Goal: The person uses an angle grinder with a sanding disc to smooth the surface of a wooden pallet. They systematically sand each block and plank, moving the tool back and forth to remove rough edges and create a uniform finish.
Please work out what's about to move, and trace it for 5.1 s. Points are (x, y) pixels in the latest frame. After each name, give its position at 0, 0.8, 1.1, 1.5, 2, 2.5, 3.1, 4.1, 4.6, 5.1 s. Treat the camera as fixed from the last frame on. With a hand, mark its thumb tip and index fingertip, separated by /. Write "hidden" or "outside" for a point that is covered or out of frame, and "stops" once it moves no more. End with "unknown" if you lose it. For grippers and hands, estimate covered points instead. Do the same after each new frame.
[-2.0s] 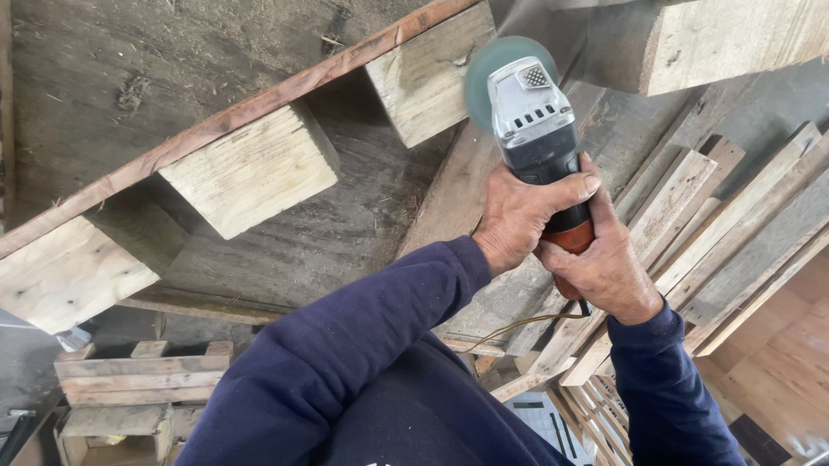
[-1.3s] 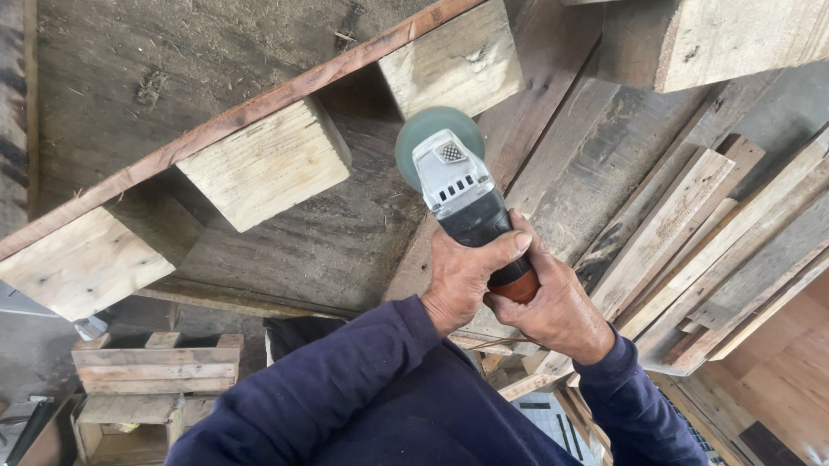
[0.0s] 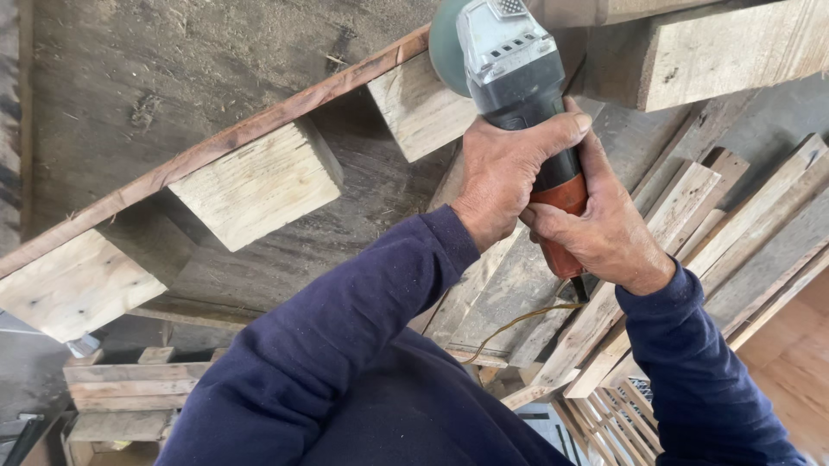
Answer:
orange and black angle grinder: (528, 114) (438, 143) (515, 131) (546, 128) (420, 170) (489, 150) (421, 204) (445, 222) (439, 233) (461, 178)
left hand: (579, 124)/(562, 116) (477, 152)/(475, 144) (563, 143)/(549, 131) (592, 149)/(577, 139) (467, 182)/(448, 167) (531, 168)/(516, 152) (463, 221)/(447, 205) (485, 238)/(466, 221) (481, 228)/(467, 210) (497, 208)/(489, 195)
right hand: (531, 212)/(570, 108) (467, 242)/(484, 125) (522, 225)/(563, 120) (539, 226)/(585, 128) (430, 267)/(459, 162) (475, 241)/(520, 149) (424, 290)/(453, 194) (445, 308)/(479, 210) (435, 304)/(467, 205) (459, 273)/(501, 189)

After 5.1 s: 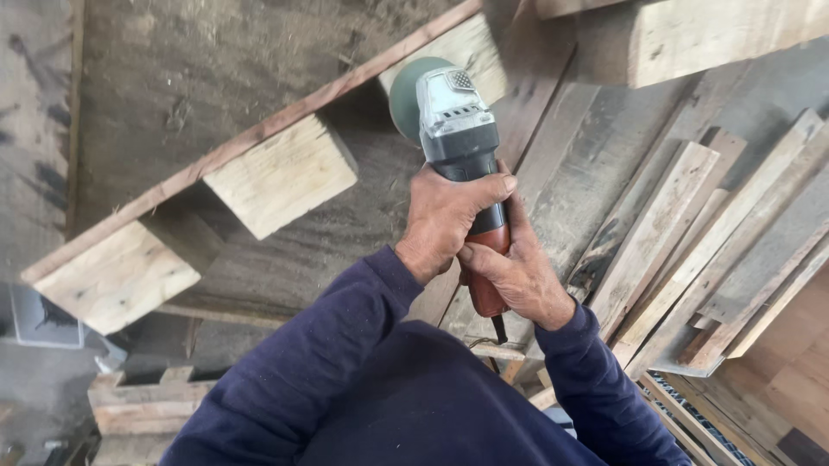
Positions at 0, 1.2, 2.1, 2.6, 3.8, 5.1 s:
orange and black angle grinder: (466, 168) (514, 206) (525, 144) (533, 172) (510, 193) (440, 194)
left hand: (502, 193)/(493, 183) (556, 223)/(539, 205) (571, 150)/(556, 143) (575, 182)/(560, 173) (546, 210)/(525, 192) (476, 205)/(468, 190)
right hand: (468, 256)/(504, 180) (506, 276)/(546, 203) (525, 221)/(563, 136) (532, 245)/(568, 169) (499, 267)/(540, 202) (450, 271)/(480, 185)

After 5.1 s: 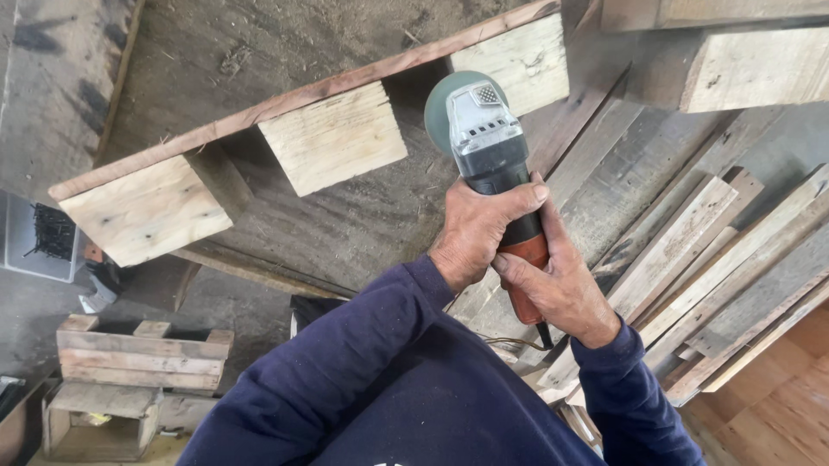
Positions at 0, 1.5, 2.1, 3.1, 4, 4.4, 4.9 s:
orange and black angle grinder: (497, 179) (489, 141) (588, 129) (478, 144) (320, 227) (390, 182) (405, 183)
left hand: (538, 193)/(525, 179) (526, 150)/(522, 143) (633, 146)/(618, 141) (521, 155)/(501, 147) (351, 225)/(348, 208) (422, 181)/(424, 170) (442, 191)/(443, 178)
right hand: (497, 257)/(537, 175) (503, 234)/(532, 145) (573, 218)/(629, 135) (480, 220)/(507, 149) (337, 304)/(356, 203) (403, 260)/(430, 171) (415, 263)/(443, 184)

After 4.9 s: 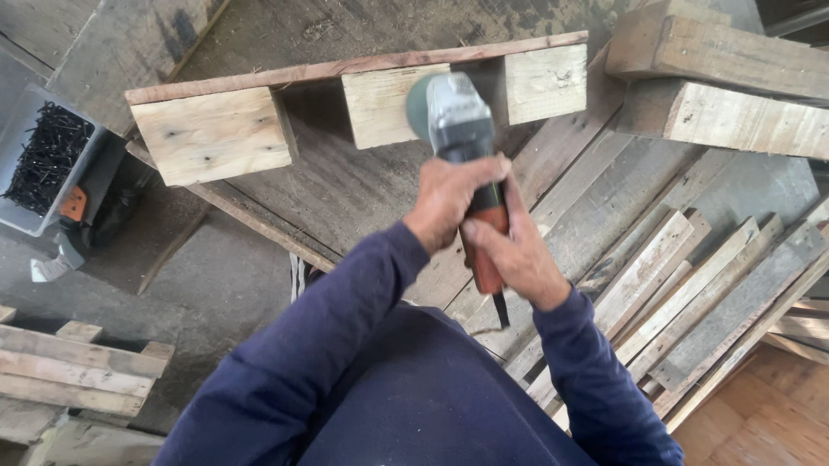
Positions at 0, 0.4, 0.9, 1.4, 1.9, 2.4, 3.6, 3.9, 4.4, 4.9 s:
orange and black angle grinder: (466, 160) (449, 195) (419, 198) (519, 217) (549, 185) (537, 198) (609, 137) (598, 161) (595, 197) (572, 254)
left hand: (502, 167)/(496, 164) (481, 196)/(473, 190) (449, 201)/(445, 198) (552, 230)/(541, 222) (586, 202)/(571, 198) (577, 202)/(567, 198) (646, 140)/(629, 142) (632, 169)/(617, 169) (627, 217)/(613, 210) (588, 293)/(570, 253)
right hand: (471, 227)/(493, 170) (451, 255)/(479, 185) (426, 272)/(450, 190) (510, 285)/(539, 227) (537, 252)/(567, 206) (533, 262)/(556, 209) (604, 187)/(630, 140) (594, 210)/(616, 175) (586, 247)/(606, 209) (527, 290)/(529, 281)

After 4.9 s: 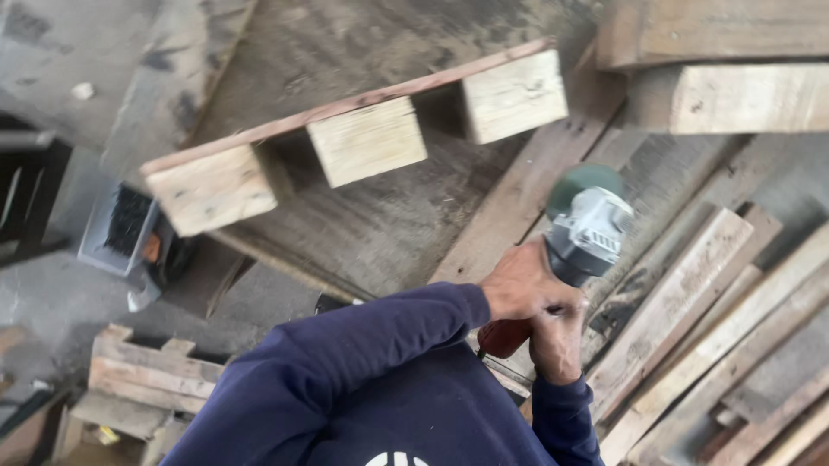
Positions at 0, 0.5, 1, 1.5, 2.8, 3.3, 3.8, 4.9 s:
orange and black angle grinder: (567, 256) (568, 271) (608, 305) (575, 336) (584, 358) (572, 358) (559, 316) (540, 388)
pallet plank with three wooden blocks: (364, 132) (364, 132) (364, 132) (364, 132) (290, 40) (303, 58) (319, 77) (346, 176)
left hand: (578, 301)/(565, 255) (542, 401)/(538, 270) (515, 387)/(553, 336) (441, 368)/(482, 302) (225, 31)/outside (305, 113)/(290, 75) (392, 72)/(370, 35) (344, 230)/(385, 153)
right hand: (524, 298)/(528, 287) (559, 303)/(550, 259) (632, 318)/(600, 277) (570, 351)/(575, 308) (580, 373)/(572, 333) (566, 370)/(543, 334) (539, 327)/(526, 298) (537, 401)/(530, 365)

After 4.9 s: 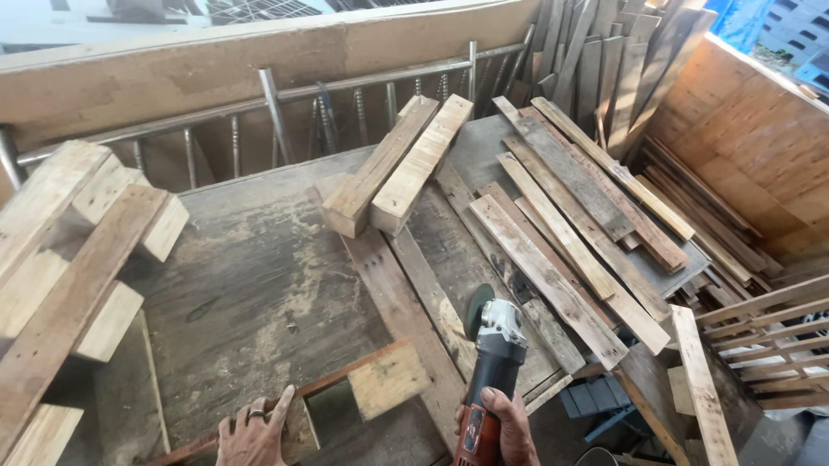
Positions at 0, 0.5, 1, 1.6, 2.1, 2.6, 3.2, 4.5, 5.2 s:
orange and black angle grinder: (491, 382) (494, 365) (475, 343) (452, 342) (443, 348) (336, 323) (306, 405) outside outside
pallet plank with three wooden blocks: (275, 427) (227, 363) (259, 360) (275, 361) (247, 384) stops
left hand: (308, 465)/(285, 385) (270, 375)/(214, 335) (286, 370)/(227, 337) (290, 380)/(249, 338) (292, 377)/(215, 354) (398, 400)/(374, 377) (309, 431)/(304, 424) outside outside
right hand: (487, 387)/(480, 380) (495, 371)/(477, 371) (469, 351)/(456, 361) (455, 359)/(445, 350) (441, 383)/(444, 343) (350, 331)/(349, 332) (311, 441)/(304, 403) outside outside

